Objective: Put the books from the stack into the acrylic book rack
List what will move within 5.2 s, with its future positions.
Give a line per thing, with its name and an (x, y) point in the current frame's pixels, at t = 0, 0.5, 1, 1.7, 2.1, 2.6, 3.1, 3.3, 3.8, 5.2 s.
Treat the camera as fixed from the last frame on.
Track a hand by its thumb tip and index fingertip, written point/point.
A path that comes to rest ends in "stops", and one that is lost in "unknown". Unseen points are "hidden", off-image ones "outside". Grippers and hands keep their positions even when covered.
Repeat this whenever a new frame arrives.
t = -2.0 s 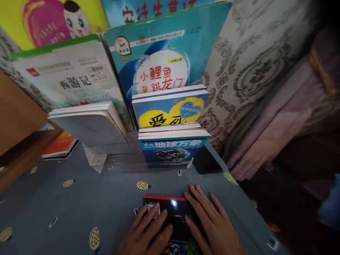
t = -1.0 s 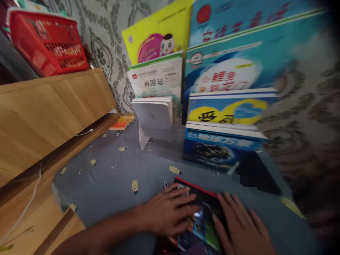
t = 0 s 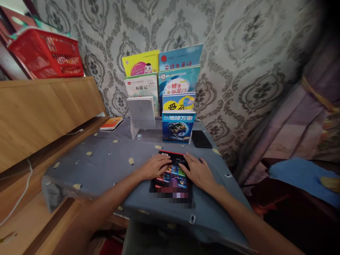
red folk culture book with black back cover: (172, 176) (172, 176) (171, 177) (172, 177) (172, 177) (171, 181) (172, 169) (171, 169) (172, 167) (168, 163)
left hand: (167, 167)/(172, 163) (167, 167)/(171, 163) (167, 167)/(171, 163) (168, 171)/(173, 166) (178, 200)/(179, 182) (168, 204)/(176, 189) (147, 180)/(158, 173) (148, 179)/(158, 173) (146, 168)/(157, 166) (147, 151)/(151, 151)
right hand: (181, 163)/(181, 156) (184, 173)/(183, 164) (186, 200)/(183, 184) (187, 204)/(182, 191) (186, 199)/(182, 192) (175, 198)/(178, 200) (157, 173)/(154, 171) (162, 167)/(157, 161) (181, 158)/(179, 153) (152, 182)/(147, 176)

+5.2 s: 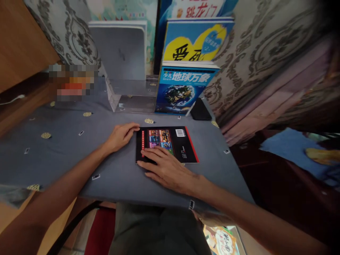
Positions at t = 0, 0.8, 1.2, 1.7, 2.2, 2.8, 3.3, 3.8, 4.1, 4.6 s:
red folk culture book with black back cover: (165, 145) (169, 144) (170, 146) (169, 144) (175, 142) (168, 136) (163, 144) (149, 144) (150, 144) (152, 148)
left hand: (135, 129)/(141, 128) (194, 158)/(195, 148) (188, 168)/(191, 156) (171, 164)/(170, 151) (171, 147)/(165, 140) (133, 121)/(147, 124) (141, 108)/(147, 112) (170, 154)/(163, 144) (167, 152)/(160, 152) (163, 142)/(159, 149)
right hand: (146, 172)/(138, 164) (192, 134)/(180, 129) (190, 136)/(180, 131) (193, 170)/(187, 153) (194, 156)/(186, 154) (198, 156)/(186, 157) (180, 152)/(172, 148) (184, 131)/(179, 130) stops

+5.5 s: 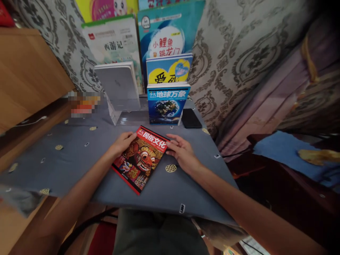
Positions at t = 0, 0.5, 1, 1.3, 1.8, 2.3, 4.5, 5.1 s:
red folk culture book with black back cover: (140, 158) (144, 146) (145, 134) (145, 132) (147, 131) (147, 130) (111, 98) (116, 92)
left hand: (139, 134)/(137, 141) (132, 115)/(137, 120) (119, 114)/(133, 113) (121, 118)/(135, 116) (123, 118)/(135, 117) (124, 117)/(135, 120) (89, 92)/(100, 100) (97, 88)/(104, 97)
right hand: (164, 142)/(166, 136) (162, 123)/(162, 128) (158, 130)/(156, 129) (157, 138)/(156, 135) (160, 138)/(157, 131) (162, 139)/(162, 132) (130, 112)/(127, 99) (132, 106)/(131, 91)

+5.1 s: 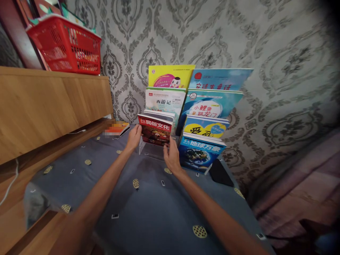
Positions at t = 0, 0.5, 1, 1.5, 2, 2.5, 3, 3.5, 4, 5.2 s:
red folk culture book with black back cover: (155, 131) (152, 135) (155, 124) (157, 123) (159, 124) (160, 128) stops
left hand: (142, 125)/(143, 131) (141, 127)/(143, 131) (139, 120)/(143, 121) (146, 116)/(145, 123) (150, 119)/(147, 107) (147, 118)/(152, 109) (145, 122)/(145, 110) (145, 122)/(148, 119) (145, 124)/(148, 121) (122, 136)/(119, 130)
right hand: (165, 145)/(167, 133) (163, 151)/(163, 140) (169, 140)/(172, 124) (164, 142)/(171, 129) (164, 142)/(170, 131) (164, 142)/(170, 131) (165, 141)/(170, 131) (165, 140)/(170, 130) (166, 140)/(170, 129) (142, 178)/(134, 167)

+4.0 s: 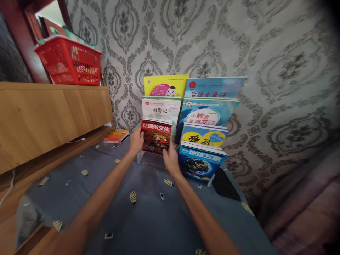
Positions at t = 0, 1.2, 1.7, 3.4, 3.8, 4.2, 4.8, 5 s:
left hand: (142, 133)/(146, 129) (121, 144)/(118, 138) (121, 143)/(119, 140) (142, 136)/(145, 134) (141, 135)/(145, 132) (141, 134)/(145, 131) (123, 128)/(129, 128) (128, 129)/(133, 128)
right hand: (164, 149)/(169, 137) (139, 189)/(131, 177) (137, 188)/(129, 176) (161, 141)/(169, 133) (163, 142)/(166, 137) (162, 142)/(165, 136) (160, 144)/(164, 135) (161, 142)/(169, 133)

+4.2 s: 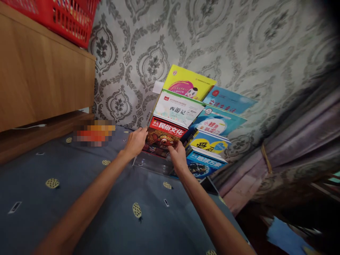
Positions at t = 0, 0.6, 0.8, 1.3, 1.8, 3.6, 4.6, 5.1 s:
orange and yellow book: (95, 133) (95, 133) (95, 133) (95, 132) (95, 133) (102, 154) (115, 204) (144, 229)
left hand: (147, 132)/(149, 129) (120, 120)/(125, 121) (127, 122)/(133, 122) (110, 140)/(103, 135) (101, 141)/(100, 140) (99, 159)/(86, 150) (117, 174)/(115, 165) (141, 190)/(141, 178)
right hand: (168, 144)/(170, 137) (168, 146)/(171, 136) (171, 145)/(176, 134) (141, 202)/(137, 183) (139, 206)/(132, 191) (135, 207)/(127, 202) (143, 202)/(133, 196) (161, 210)/(152, 203)

